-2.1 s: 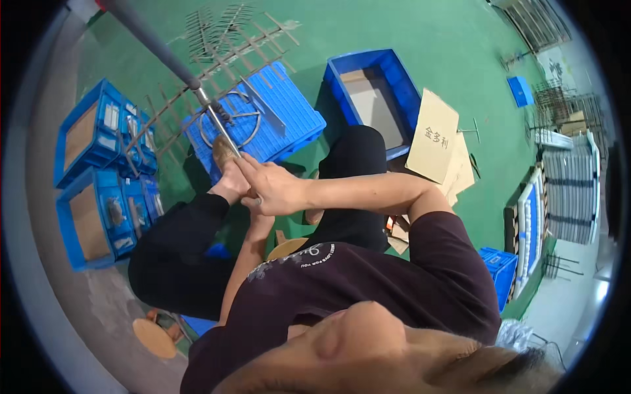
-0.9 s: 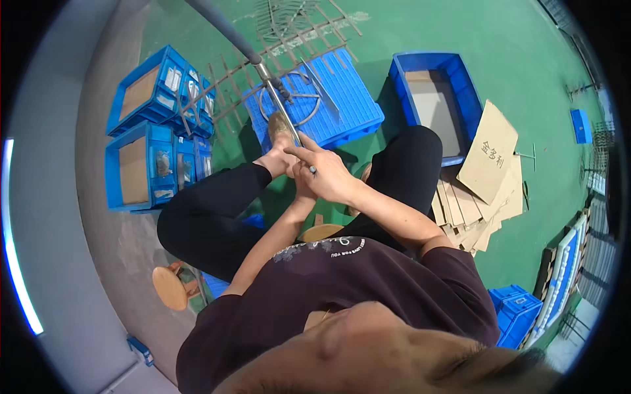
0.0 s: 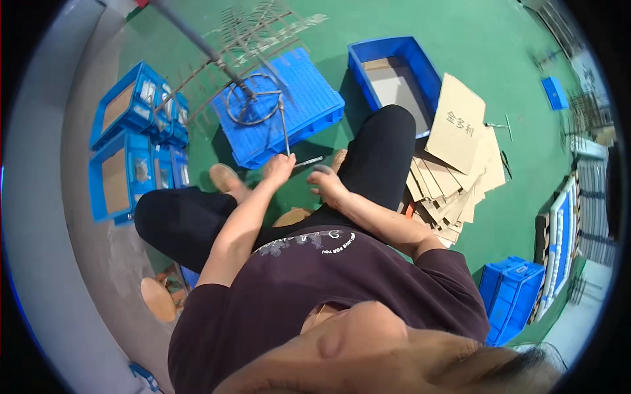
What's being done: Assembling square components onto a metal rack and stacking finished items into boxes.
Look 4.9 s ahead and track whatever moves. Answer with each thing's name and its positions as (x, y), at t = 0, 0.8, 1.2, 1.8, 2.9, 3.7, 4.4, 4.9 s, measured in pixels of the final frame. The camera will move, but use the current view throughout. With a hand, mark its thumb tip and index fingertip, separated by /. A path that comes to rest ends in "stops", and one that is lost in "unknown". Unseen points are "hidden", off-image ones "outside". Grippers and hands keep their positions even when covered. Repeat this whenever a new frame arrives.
T-handle socket wrench: (286, 136) (296, 90) (299, 85) (299, 85) (299, 85) (299, 85) hidden hidden
grey cardboard sheet: (396, 95) (396, 95) (389, 95) (423, 78) (456, 175) stops
square metal plate with cutout: hidden hidden hidden (389, 111) (391, 111) (435, 64) (257, 134) (276, 98)
left hand: (294, 155)/(287, 166) (299, 117)/(292, 117) (303, 157)/(301, 145) (291, 169)/(290, 166) (286, 176)/(285, 176) (292, 158)/(294, 157) (236, 128)/(238, 131) (246, 73)/(257, 86)
right hand: (309, 176)/(310, 167) (411, 118)/(423, 119) (414, 115)/(425, 118) (446, 107)/(449, 103) (406, 118)/(410, 113) (444, 81)/(448, 83) (291, 171)/(277, 145) (289, 125)/(288, 125)

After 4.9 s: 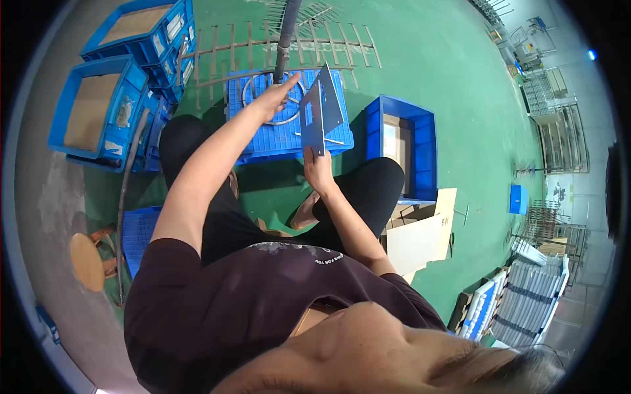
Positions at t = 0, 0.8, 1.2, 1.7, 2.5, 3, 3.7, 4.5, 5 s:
square metal plate with cutout: (313, 118) (312, 106) (310, 105) (310, 106) (311, 100) stops
left hand: (297, 76)/(293, 90) (303, 66)/(296, 79) (303, 65)/(300, 77) (303, 65)/(300, 79) (305, 65)/(305, 77) (306, 66)/(303, 79) (306, 66)/(303, 76) (300, 66)/(302, 81) (294, 65)/(297, 75)
right hand: (309, 149)/(308, 149) (310, 132)/(308, 133) (308, 132)/(307, 134) (309, 132)/(308, 132) (311, 129)/(309, 131) (311, 128)/(310, 131) (311, 129)/(310, 128) (308, 127)/(307, 127) (308, 132)/(309, 114)

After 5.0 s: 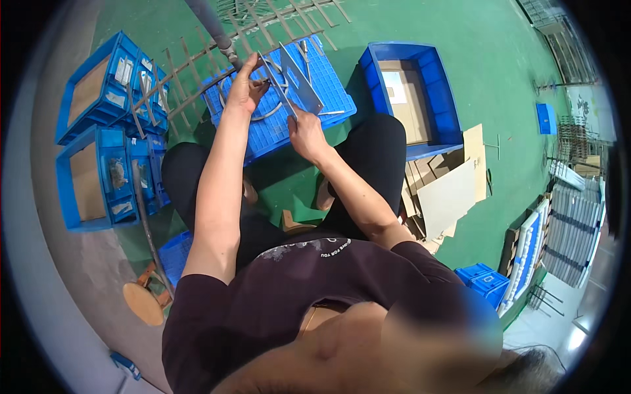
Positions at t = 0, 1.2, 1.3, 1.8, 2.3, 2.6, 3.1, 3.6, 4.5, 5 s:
square metal plate with cutout: (394, 88) (389, 89) (380, 88) (406, 80) (319, 137) (220, 189) (262, 126) (257, 109) (249, 105) (245, 103)
left hand: (251, 55)/(261, 61) (262, 172)/(266, 176) (259, 179)/(263, 184) (233, 159)/(237, 160) (271, 182)/(275, 157) (195, 177)/(197, 166) (234, 89)/(242, 91) (228, 70)/(251, 77) (229, 65)/(249, 73) (229, 66)/(244, 76)
right hand: (294, 119)/(288, 100) (395, 104)/(404, 105) (386, 99)/(399, 100) (415, 94)/(417, 96) (328, 183)/(331, 171) (281, 231)/(259, 191) (274, 145)/(278, 148) (275, 124)/(278, 132) (271, 123)/(274, 128) (267, 120)/(267, 121)

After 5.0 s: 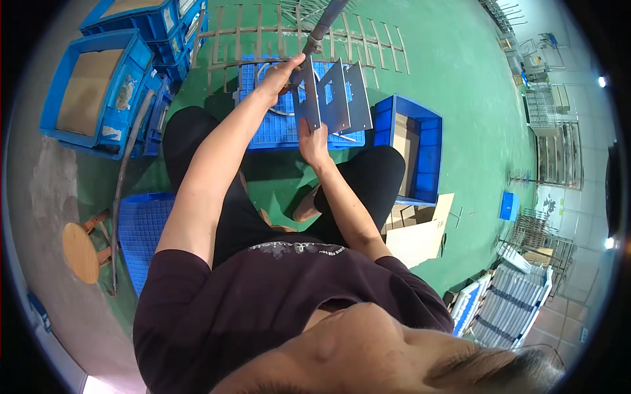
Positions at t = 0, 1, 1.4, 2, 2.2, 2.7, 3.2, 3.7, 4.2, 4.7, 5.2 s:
tan cardboard sheet: (402, 143) (402, 143) (402, 143) (402, 143) (402, 143) (402, 143) (402, 143) (402, 143) (399, 154) (446, 221) (426, 240)
left hand: (304, 56)/(302, 71) (304, 55)/(298, 71) (305, 54)/(297, 72) (304, 56)/(304, 73) (304, 56)/(304, 72) (299, 58)/(296, 75) (262, 69)/(263, 85) (245, 171)/(242, 178) (239, 187)/(236, 189) (248, 179)/(244, 180) (241, 177)/(238, 177)
right hand: (304, 118)/(303, 119) (304, 118)/(304, 121) (305, 120)/(304, 120) (304, 119)/(304, 120) (303, 120)/(302, 113) (299, 125)/(302, 106) (406, 164)/(406, 154) (384, 175)/(391, 180) (398, 183)/(403, 185) (422, 254)/(423, 254) (422, 218)/(426, 215)

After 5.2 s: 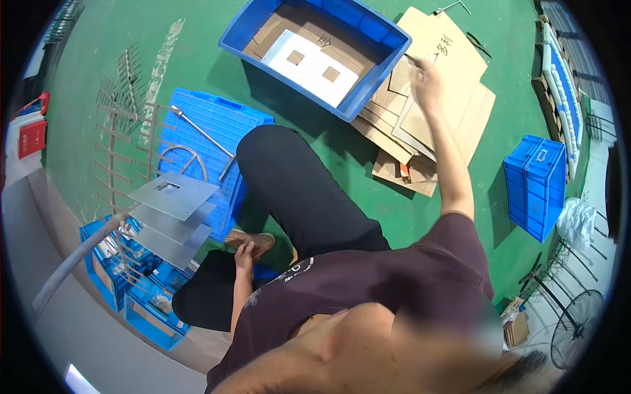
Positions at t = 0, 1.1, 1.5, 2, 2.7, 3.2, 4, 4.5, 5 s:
square metal plate with cutout: (328, 80) (346, 54) (228, 253) (219, 283) (210, 254) (207, 248) (211, 219) (195, 213) (194, 217)
left hand: (251, 243)/(252, 242) (262, 241)/(264, 238) (236, 303)/(230, 280) (220, 316)/(221, 309) (226, 272)/(226, 261) (197, 277)/(207, 267) (155, 278)/(155, 266) (160, 231)/(173, 213) (148, 237)/(163, 203)
right hand: (417, 73)/(417, 63) (385, 63)/(378, 63) (252, 254)/(251, 249) (226, 262)/(233, 266) (254, 294)/(216, 276) (226, 262)/(202, 258) (231, 229)/(212, 225) (211, 220)/(219, 220) (209, 223)/(217, 223)

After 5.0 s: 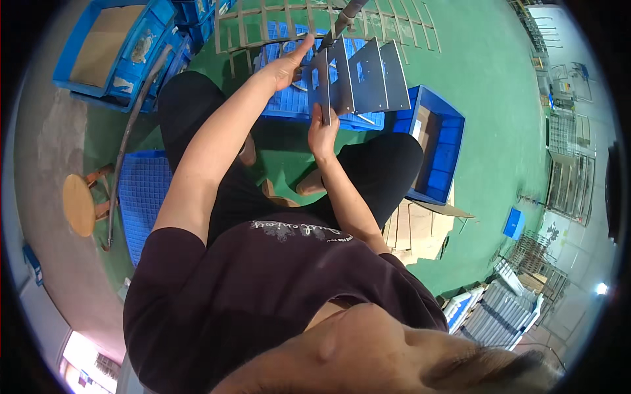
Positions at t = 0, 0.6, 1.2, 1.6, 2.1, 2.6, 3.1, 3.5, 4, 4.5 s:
right hand: (318, 104)/(317, 111) (320, 107)/(318, 109) (320, 104)/(319, 108) (321, 104)/(320, 99) (323, 98)/(320, 106) (325, 100)/(326, 88) (326, 98)/(328, 86) (325, 99)/(328, 85) (325, 95)/(323, 91) (322, 97)/(325, 85)

